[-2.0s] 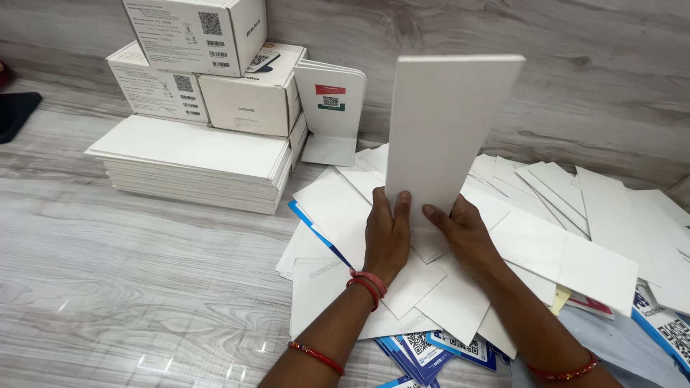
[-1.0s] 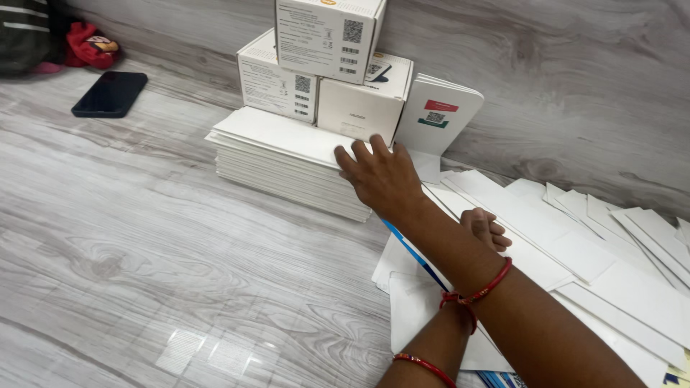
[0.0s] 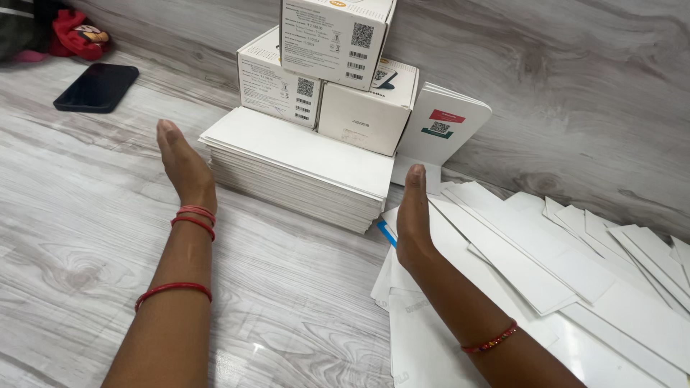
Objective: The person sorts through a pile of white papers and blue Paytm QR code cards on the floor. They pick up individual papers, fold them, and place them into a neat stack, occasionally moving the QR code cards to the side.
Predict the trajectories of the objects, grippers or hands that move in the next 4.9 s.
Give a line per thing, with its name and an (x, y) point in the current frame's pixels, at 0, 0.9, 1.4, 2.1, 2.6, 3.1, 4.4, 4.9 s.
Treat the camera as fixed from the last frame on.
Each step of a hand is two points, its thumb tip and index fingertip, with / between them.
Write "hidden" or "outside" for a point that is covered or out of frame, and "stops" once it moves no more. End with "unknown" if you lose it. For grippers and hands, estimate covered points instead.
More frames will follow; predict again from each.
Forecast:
bunch of long white cards: hidden hidden hidden (591, 242) (574, 232) (494, 273) (501, 263) outside
left hand: (164, 121)/(165, 119) (415, 229)/(390, 172) (566, 318)/(533, 272) (564, 332)/(540, 299) (536, 271)/(518, 249) (499, 262)/(477, 254) (508, 257)/(487, 255) (578, 293)/(555, 271)
right hand: (416, 170)/(420, 172) (449, 191)/(454, 180) (562, 284)/(588, 244) (612, 273)/(647, 250) (641, 268)/(620, 244) (554, 299)/(558, 269) (567, 294)/(561, 294) outside/(656, 242)

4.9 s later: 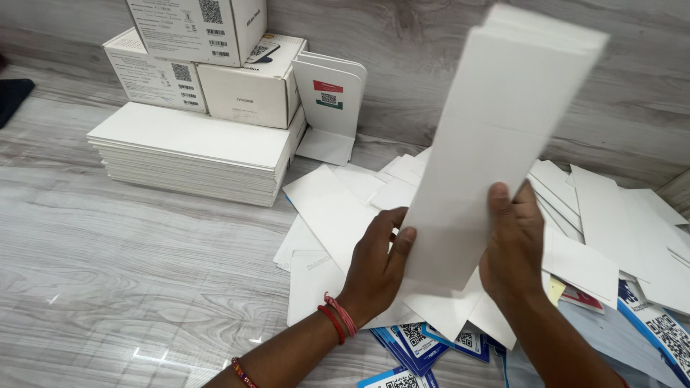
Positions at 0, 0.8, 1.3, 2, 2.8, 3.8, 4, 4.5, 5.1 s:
bunch of long white cards: (491, 151) (352, 160) (172, 127) (176, 139) (190, 137) stops
bunch of long white cards: hidden hidden hidden hidden (344, 240) (349, 237) (347, 238) (348, 207) (336, 183)
left hand: (410, 230)/(408, 214) (353, 215)/(369, 210) (362, 216)/(374, 217) (350, 216)/(361, 216) (330, 208)/(337, 208) (306, 193)/(287, 188) (312, 196)/(293, 189) (335, 191)/(343, 196) (320, 191)/(331, 187)
right hand: (499, 188)/(481, 174) (390, 239)/(398, 225) (264, 155)/(264, 147) (249, 157)/(272, 139) (352, 269)/(352, 222) (343, 340)/(322, 292) (341, 337)/(317, 293) (380, 268)/(370, 238) (382, 345)/(372, 254)

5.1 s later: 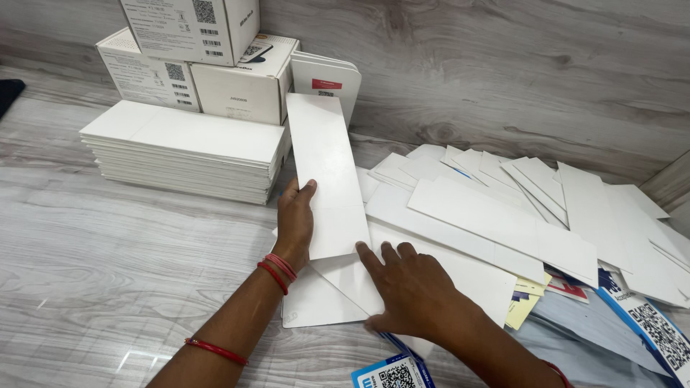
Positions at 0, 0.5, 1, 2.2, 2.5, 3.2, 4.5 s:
bunch of long white cards: (328, 176) (345, 145) (399, 202) (361, 203) (361, 204) (383, 210) (508, 115)
left hand: (312, 184)/(323, 180) (320, 158)/(332, 153) (373, 208)/(377, 207) (347, 210)/(345, 206) (346, 209)/(349, 204) (384, 233)/(382, 222) (410, 237)/(394, 196)
right hand: (373, 331)/(363, 243) (471, 213)/(471, 208) (453, 204)/(447, 190) (479, 245)/(475, 221) (524, 193)/(527, 187) (500, 175)/(496, 172) (513, 157)/(536, 135)

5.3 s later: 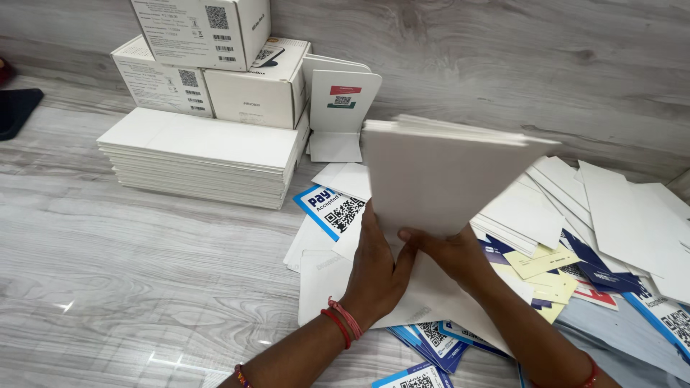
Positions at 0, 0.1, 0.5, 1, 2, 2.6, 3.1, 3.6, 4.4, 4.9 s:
bunch of long white cards: (437, 178) (421, 185) (324, 145) (172, 135) (204, 140) stops
bunch of long white cards: hidden hidden hidden hidden (437, 288) (431, 287) (454, 205) (407, 250) (405, 254) (407, 257)
left hand: (409, 244)/(373, 194) (403, 247)/(371, 192) (402, 245)/(381, 200) (404, 258)/(391, 220) (398, 253)/(396, 225) (442, 336)/(431, 257) (428, 219)/(420, 213) (385, 223)/(379, 221) (381, 235)/(372, 226) (383, 234)/(378, 232)
right hand: (408, 231)/(411, 220) (399, 239)/(402, 229) (379, 201)/(389, 183) (200, 174)/(214, 132) (440, 209)/(454, 189) (483, 254)/(495, 207) (515, 237)/(521, 196) (438, 241)/(440, 210) (498, 260)/(507, 226) (508, 238)/(522, 215)

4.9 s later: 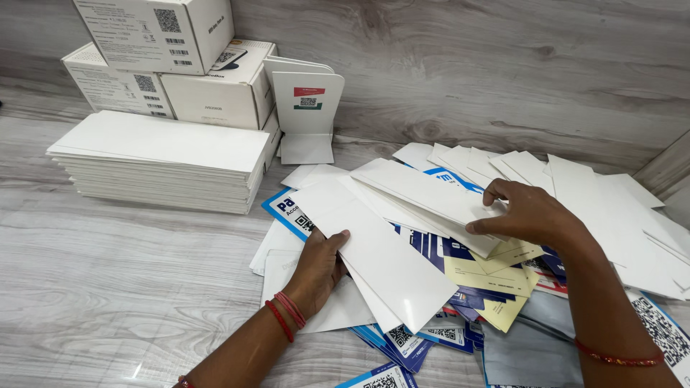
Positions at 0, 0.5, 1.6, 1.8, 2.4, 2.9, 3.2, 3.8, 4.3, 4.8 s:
bunch of long white cards: (372, 254) (378, 252) (365, 243) (365, 243) (369, 245) (429, 162) (404, 232) (399, 233) (418, 212) (420, 156)
left hand: (347, 232)/(345, 230) (351, 219)/(347, 218) (351, 235)/(344, 227) (351, 235)/(343, 228) (357, 235)/(345, 220) (415, 197)/(407, 169) (388, 220)/(375, 209) (377, 219)/(371, 209) (414, 220)/(398, 200) (410, 227)/(389, 208)
right hand: (473, 231)/(488, 209) (445, 222)/(468, 206) (453, 247)/(470, 211) (461, 237)/(478, 208) (399, 266)/(411, 235) (484, 161)/(493, 144) (424, 222)/(432, 203) (513, 178)/(515, 172) (436, 189)/(436, 176) (459, 183)/(438, 182)

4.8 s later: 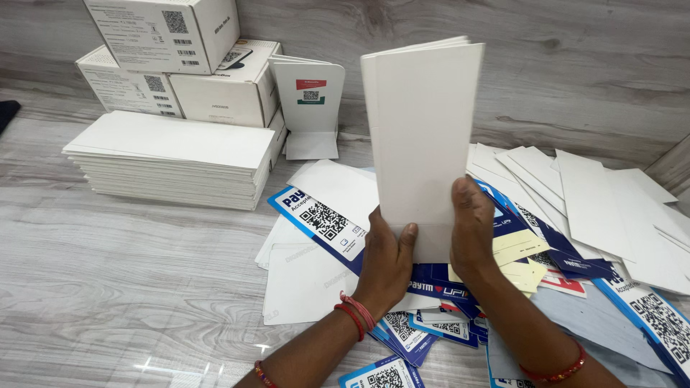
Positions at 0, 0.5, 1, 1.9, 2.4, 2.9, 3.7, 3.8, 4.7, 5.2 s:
bunch of long white cards: (423, 151) (378, 150) (189, 125) (183, 137) stops
bunch of long white cards: hidden hidden hidden (345, 201) (375, 213) (391, 207) (477, 177) (517, 210) (510, 218) outside
left hand: (413, 222)/(392, 203) (386, 221)/(385, 208) (403, 238)/(397, 216) (384, 231)/(372, 204) (373, 218)/(354, 201) (394, 218)/(379, 199) (462, 197)/(452, 176) (499, 204)/(479, 182) (510, 216)/(474, 193) (561, 172)/(554, 148)
right hand: (462, 178)/(440, 177) (403, 196)/(416, 190) (197, 132)/(194, 130) (301, 151)/(311, 131) (384, 240)/(393, 197) (409, 251)/(415, 200) (579, 249)/(595, 217) (582, 259)/(589, 220) (540, 228)/(548, 214) (658, 162)/(662, 132)

